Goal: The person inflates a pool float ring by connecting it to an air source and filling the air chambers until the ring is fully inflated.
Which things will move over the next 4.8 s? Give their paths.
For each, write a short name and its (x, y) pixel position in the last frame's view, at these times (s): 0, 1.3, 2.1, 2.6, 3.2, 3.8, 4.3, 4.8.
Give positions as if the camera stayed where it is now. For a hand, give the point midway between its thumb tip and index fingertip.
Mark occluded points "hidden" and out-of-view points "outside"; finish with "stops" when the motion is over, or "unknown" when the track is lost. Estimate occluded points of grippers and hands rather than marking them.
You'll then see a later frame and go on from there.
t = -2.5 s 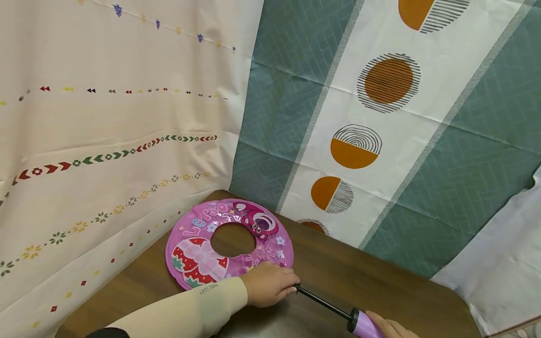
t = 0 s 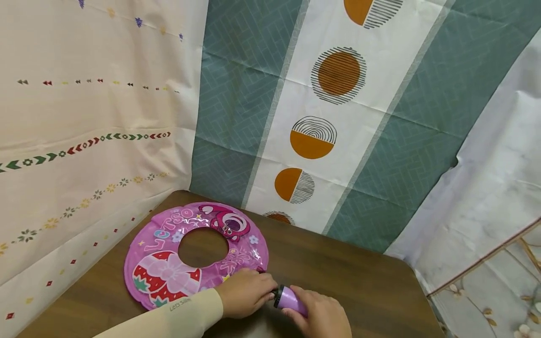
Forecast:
purple hand air pump: (298, 302) (300, 299) (340, 314) (306, 301) (324, 315) (315, 307) (310, 308) (343, 313)
left hand: (273, 295) (273, 295) (265, 287) (276, 291) (273, 297) (279, 295) (276, 298) (270, 296)
right hand: (284, 300) (285, 301) (327, 314) (293, 300) (311, 315) (298, 302) (295, 308) (323, 317)

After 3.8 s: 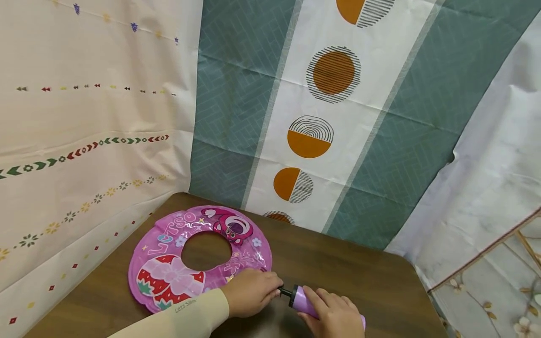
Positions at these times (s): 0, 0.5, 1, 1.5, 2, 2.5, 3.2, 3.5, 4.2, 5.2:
pink inflatable swim ring: (200, 257) (200, 258) (194, 256) (201, 259) (196, 253) (198, 256) (196, 256) (191, 250) (201, 260) (200, 260)
purple hand air pump: (314, 304) (310, 306) (343, 309) (302, 301) (329, 309) (313, 305) (313, 305) (338, 306) (303, 304) (312, 304)
left hand: (279, 293) (276, 297) (270, 295) (277, 296) (268, 288) (273, 295) (270, 293) (264, 285) (277, 297) (278, 297)
right hand: (298, 300) (295, 306) (323, 314) (287, 300) (314, 308) (300, 305) (300, 307) (322, 306) (290, 303) (298, 305)

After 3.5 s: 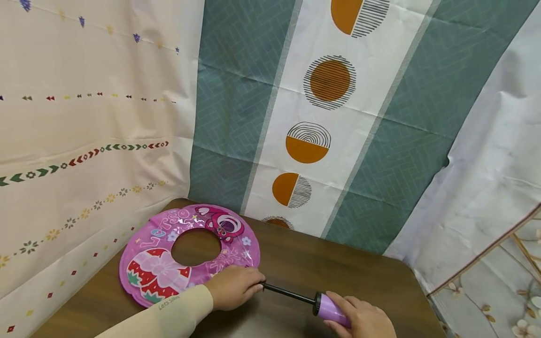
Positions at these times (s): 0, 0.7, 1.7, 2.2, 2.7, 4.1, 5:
pink inflatable swim ring: (190, 254) (200, 264) (199, 264) (199, 263) (195, 255) (192, 255) (196, 260)
purple hand air pump: (336, 310) (302, 308) (311, 309) (312, 313) (342, 307) (336, 312) (323, 310)
left hand: (263, 289) (276, 302) (277, 302) (276, 304) (271, 288) (269, 292) (273, 295)
right hand: (321, 310) (289, 307) (297, 310) (298, 314) (324, 307) (319, 313) (308, 309)

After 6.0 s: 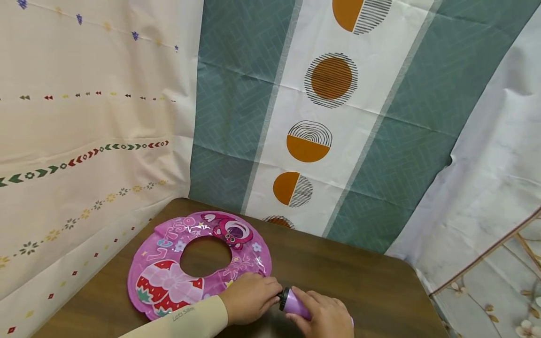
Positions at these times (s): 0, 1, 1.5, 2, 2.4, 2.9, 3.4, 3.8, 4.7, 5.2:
pink inflatable swim ring: (200, 264) (199, 264) (202, 265) (193, 257) (199, 265) (199, 264) (191, 256) (200, 264) (196, 258) (202, 263)
purple hand air pump: (305, 306) (320, 308) (307, 310) (343, 312) (318, 311) (304, 309) (338, 313) (320, 310) (334, 319) (315, 308)
left hand: (277, 300) (279, 297) (281, 301) (267, 288) (275, 296) (277, 300) (266, 290) (279, 298) (271, 292) (278, 294)
right hand: (287, 304) (301, 302) (292, 307) (327, 312) (302, 309) (290, 307) (324, 313) (304, 309) (319, 316) (296, 304)

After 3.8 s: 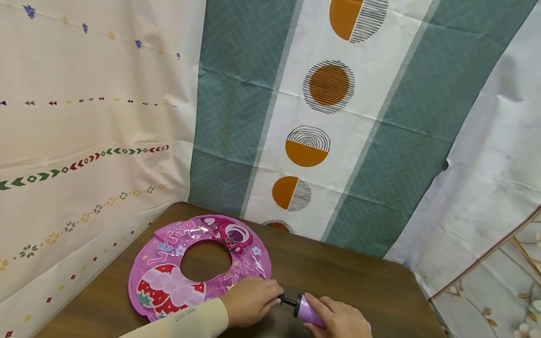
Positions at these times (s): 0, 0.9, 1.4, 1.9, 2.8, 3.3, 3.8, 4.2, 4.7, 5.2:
purple hand air pump: (319, 314) (333, 322) (315, 311) (309, 311) (312, 311) (310, 310) (337, 317) (319, 313) (305, 308) (332, 320)
left hand: (279, 301) (270, 295) (277, 297) (278, 300) (277, 299) (274, 298) (264, 292) (272, 298) (278, 300) (267, 297)
right hand: (304, 312) (319, 319) (296, 308) (292, 309) (292, 304) (292, 308) (321, 316) (302, 312) (287, 306) (315, 318)

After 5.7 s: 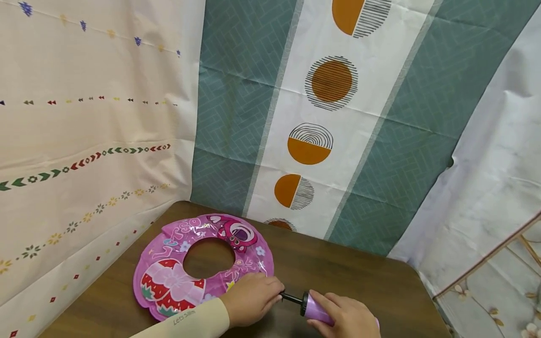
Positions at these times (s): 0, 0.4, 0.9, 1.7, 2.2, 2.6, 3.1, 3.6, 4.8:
purple hand air pump: (325, 311) (309, 305) (334, 314) (313, 310) (311, 309) (340, 316) (316, 315) (310, 311) (303, 314)
left hand: (278, 296) (282, 299) (271, 294) (278, 298) (276, 299) (266, 294) (279, 302) (278, 302) (278, 309)
right hand: (308, 309) (291, 304) (318, 313) (295, 306) (294, 309) (322, 315) (296, 310) (291, 309) (286, 313)

